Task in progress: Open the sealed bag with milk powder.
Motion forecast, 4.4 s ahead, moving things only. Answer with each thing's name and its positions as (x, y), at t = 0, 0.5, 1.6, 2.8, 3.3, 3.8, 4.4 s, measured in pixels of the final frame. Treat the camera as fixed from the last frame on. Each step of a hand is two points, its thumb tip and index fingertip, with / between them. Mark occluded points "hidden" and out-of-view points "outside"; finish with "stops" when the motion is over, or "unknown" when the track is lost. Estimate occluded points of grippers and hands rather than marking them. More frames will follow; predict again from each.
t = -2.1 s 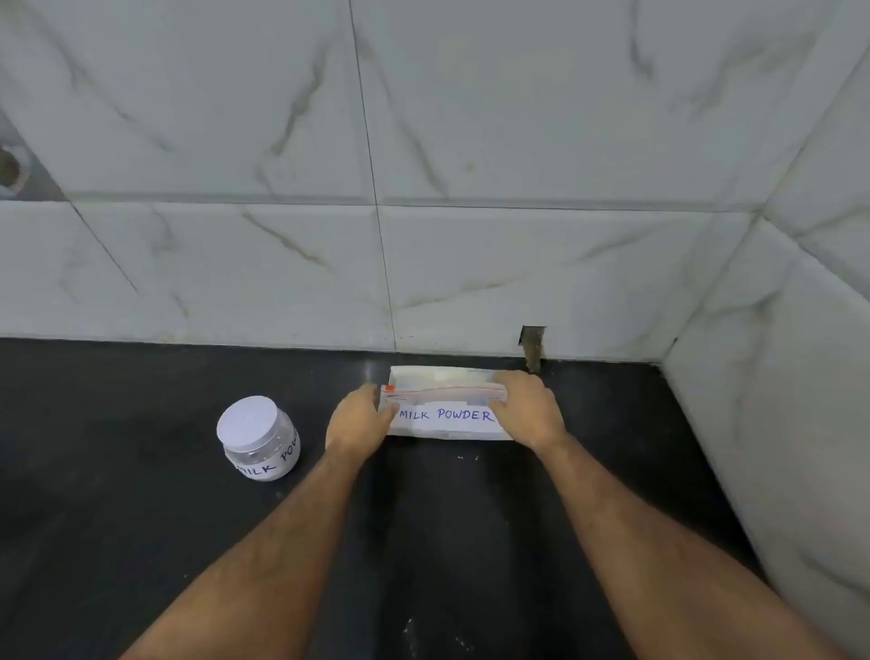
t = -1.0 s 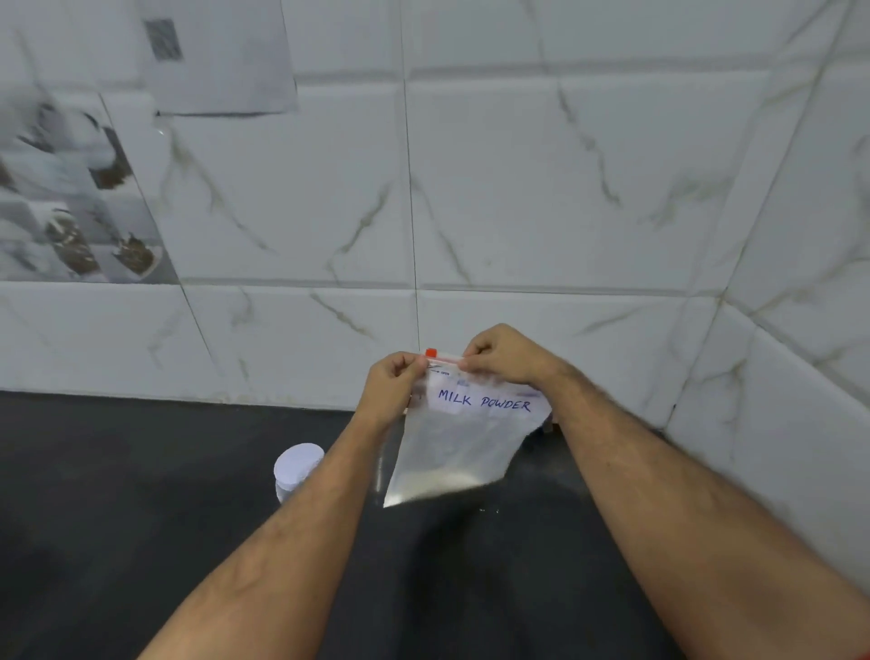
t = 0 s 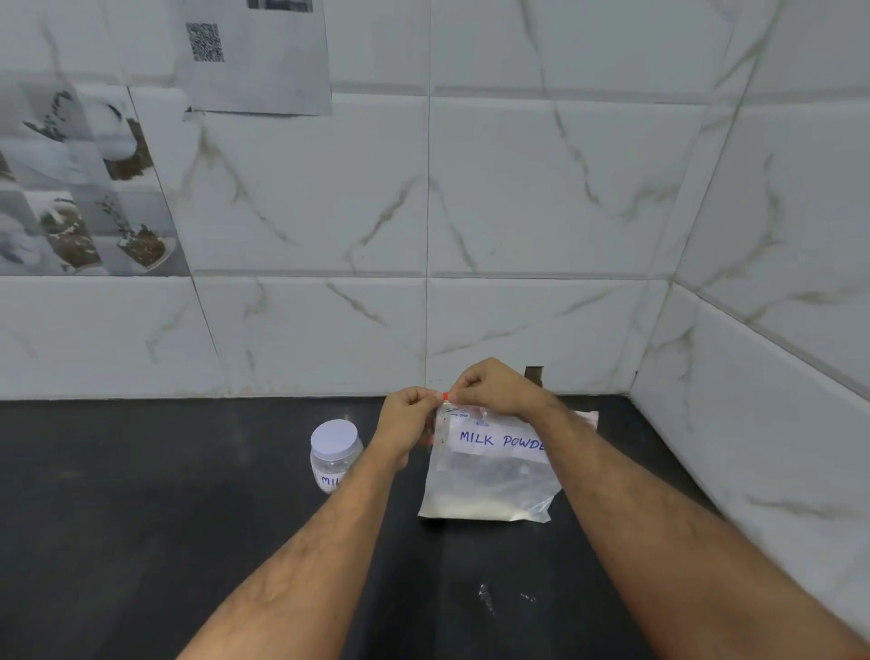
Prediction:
clear zip bag labeled milk powder: (492, 465) (487, 466) (489, 455) (495, 448) (486, 449) (504, 466) (501, 455)
left hand: (440, 398)/(445, 406) (433, 398)/(439, 405) (418, 387)/(422, 397) (436, 372)/(440, 380) (428, 374)/(425, 379) (471, 398)/(460, 410) (502, 385)/(493, 398)
right hand: (450, 398)/(454, 405) (448, 393)/(446, 402) (512, 388)/(511, 395) (514, 403)/(522, 412) (518, 418)/(529, 419) (531, 397)/(529, 405) (564, 439)/(563, 444)

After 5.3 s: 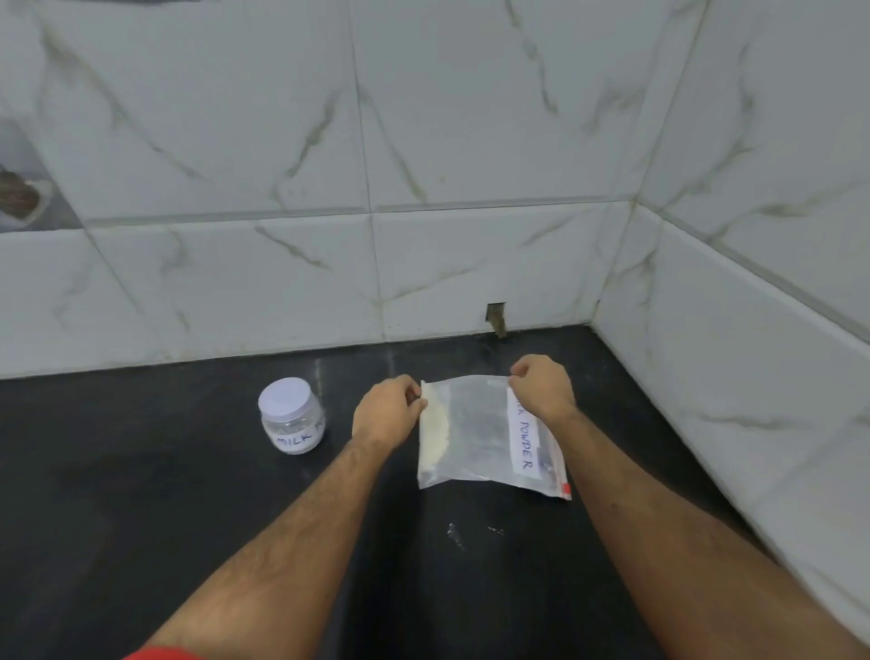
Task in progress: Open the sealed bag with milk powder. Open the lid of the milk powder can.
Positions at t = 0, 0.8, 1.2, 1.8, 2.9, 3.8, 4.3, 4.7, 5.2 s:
small clear jar labeled milk powder: (295, 425) (272, 425) (274, 451) (306, 501) (325, 491) (360, 480) (337, 485) (334, 482) (331, 476)
round white jar lid: (285, 399) (284, 397) (288, 417) (313, 440) (334, 426) (362, 423) (337, 427) (332, 423) (327, 425)
left hand: (422, 398)/(417, 395) (257, 400)/(267, 398) (295, 434)/(280, 405) (320, 433)/(315, 462) (346, 397)/(350, 433) (333, 432)/(324, 405) (346, 426)/(330, 392) (342, 436)/(318, 387) (339, 454)/(320, 427)
right hand: (517, 379)/(512, 379) (317, 441)/(319, 404) (318, 464)/(323, 421) (317, 508)/(343, 467) (325, 489)/(358, 445) (349, 490)/(392, 443) (322, 504)/(368, 445) (318, 510)/(362, 449) (314, 509)/(360, 440)

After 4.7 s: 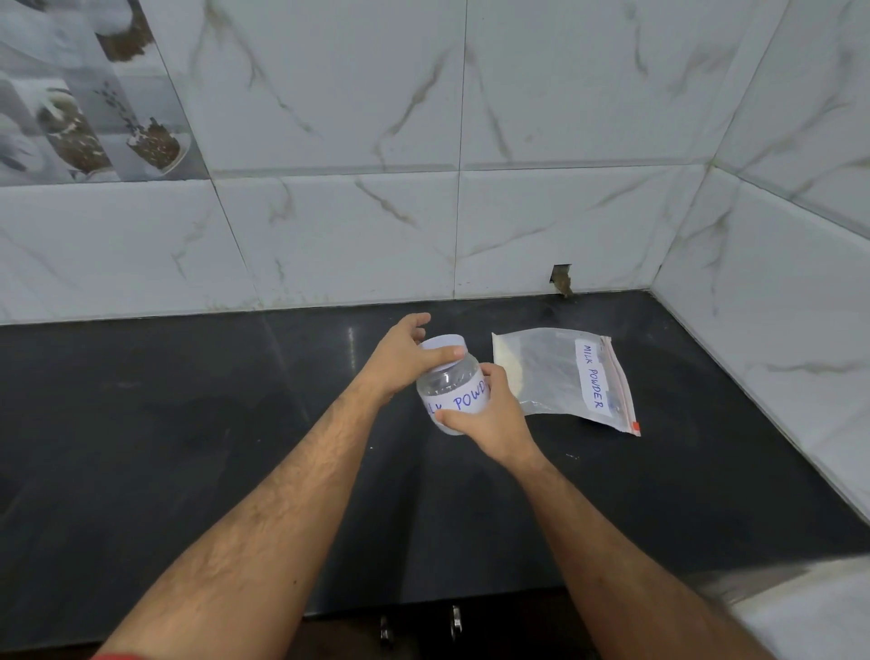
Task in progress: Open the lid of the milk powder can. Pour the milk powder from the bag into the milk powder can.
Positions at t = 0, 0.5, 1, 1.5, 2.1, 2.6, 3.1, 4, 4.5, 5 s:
clear zip bag labeled milk powder: (565, 374) (565, 374) (565, 374) (565, 374) (565, 374) (565, 374) (565, 374) (557, 371) (560, 362) (553, 352)
small clear jar labeled milk powder: (454, 391) (448, 388) (445, 392) (444, 405) (422, 410) stops
round white jar lid: (443, 347) (439, 348) (389, 368) (362, 410) (369, 411) (357, 414) stops
left hand: (461, 352)/(429, 317) (461, 366)/(431, 351) (379, 345)/(397, 365) (345, 412)/(343, 411) (370, 407)/(373, 396) (384, 417)/(386, 399) (474, 351)/(477, 343) (594, 380)/(586, 370) (623, 328)/(606, 340) (571, 297)/(569, 300)
right hand: (437, 415)/(471, 369) (432, 415)/(465, 364) (430, 421)/(463, 373) (433, 436)/(461, 391) (414, 441)/(437, 400) (410, 445)/(431, 392) (542, 379)/(543, 378) (634, 393)/(628, 391) (623, 359)/(616, 349) (589, 312)/(602, 307)

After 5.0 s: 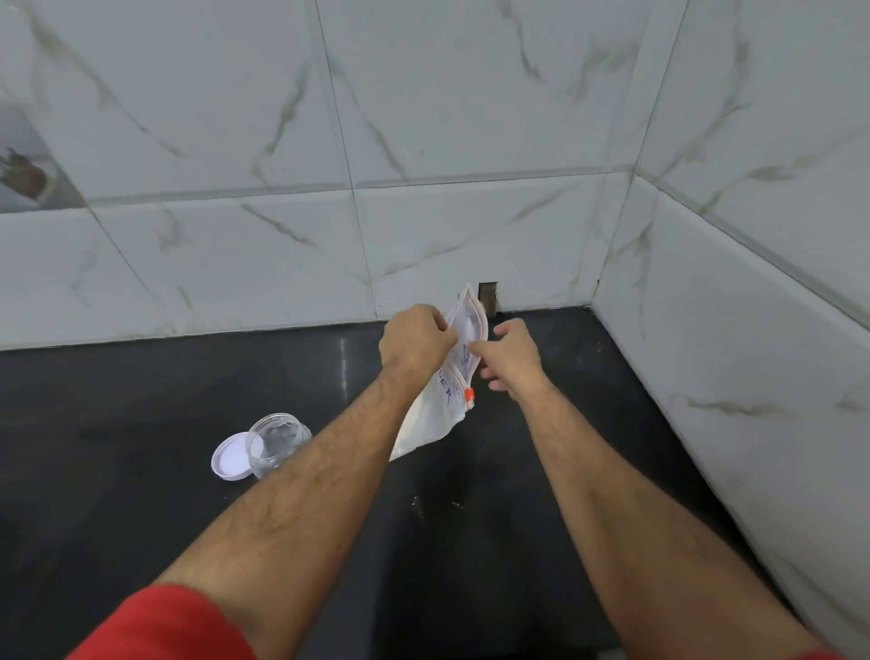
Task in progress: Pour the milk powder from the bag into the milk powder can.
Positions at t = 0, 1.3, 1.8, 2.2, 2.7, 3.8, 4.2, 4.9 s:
clear zip bag labeled milk powder: (440, 388) (406, 403) (397, 410) (384, 403) (383, 333) (320, 305) (320, 309) (354, 328)
left hand: (444, 331)/(445, 333) (354, 390)/(367, 375) (387, 410)/(351, 372) (360, 358)/(350, 368) (339, 268)/(348, 264) (291, 268)/(271, 273) (302, 279)/(281, 284) (271, 299)/(298, 303)
right hand: (472, 345)/(490, 338) (430, 331)/(413, 332) (411, 341)/(395, 345) (416, 323)/(412, 334) (448, 338)/(437, 362) (425, 312)/(407, 325) (398, 323)/(395, 329) (435, 292)/(435, 296)

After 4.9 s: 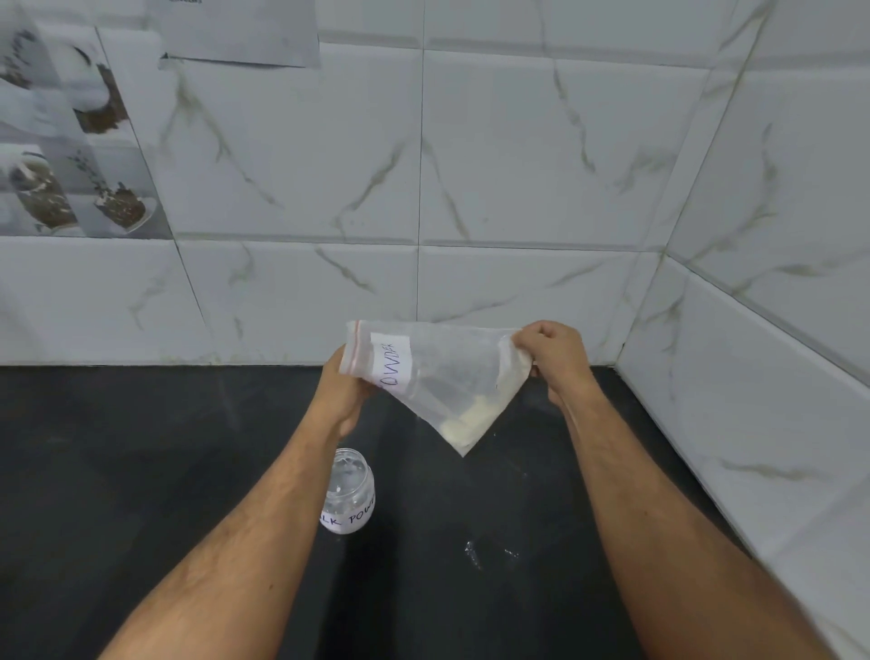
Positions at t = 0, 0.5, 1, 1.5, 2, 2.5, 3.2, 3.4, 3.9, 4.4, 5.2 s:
clear zip bag labeled milk powder: (443, 373) (427, 383) (416, 375) (425, 375) (438, 367) (460, 373) (470, 369) (481, 348) (484, 314) (423, 326) (404, 393)
left hand: (378, 341)/(394, 346) (378, 346)/(392, 353) (384, 344)/(369, 353) (386, 345)/(375, 358) (377, 327)/(389, 333) (381, 329)/(382, 348) (447, 322)/(412, 345) (471, 286)/(435, 310) (472, 252)/(463, 272) (384, 304)/(348, 331) (344, 432)/(349, 419)
right hand: (513, 346)/(518, 349) (495, 362)/(494, 366) (511, 342)/(498, 351) (542, 344)/(500, 347) (494, 395)/(486, 393) (516, 398)/(503, 390) (476, 415)/(470, 419) (513, 388)/(477, 396) (528, 405)/(458, 386) (532, 369)/(470, 333) (494, 358)/(469, 371)

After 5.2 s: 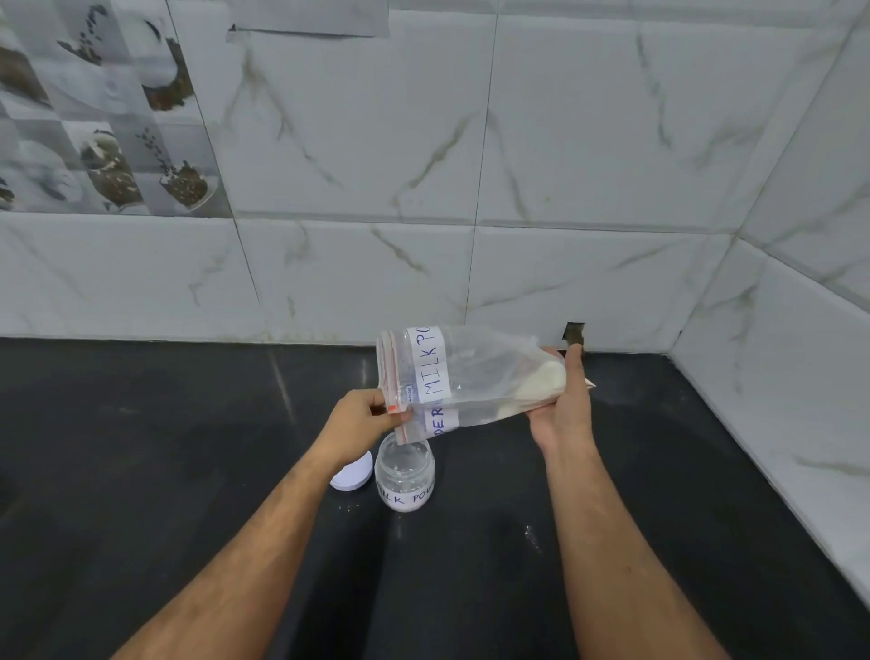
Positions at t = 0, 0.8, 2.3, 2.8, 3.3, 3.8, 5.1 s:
clear zip bag labeled milk powder: (472, 377) (444, 384) (443, 391) (443, 394) (436, 386) (404, 381) (375, 387)
left hand: (413, 414)/(415, 401) (396, 442)/(395, 438) (390, 451)/(396, 446) (389, 454)/(394, 443) (393, 448)/(397, 437) (393, 445)/(401, 439) (387, 449)/(386, 461)
right hand: (567, 344)/(538, 356) (515, 325)/(508, 336) (588, 332)/(512, 340) unknown

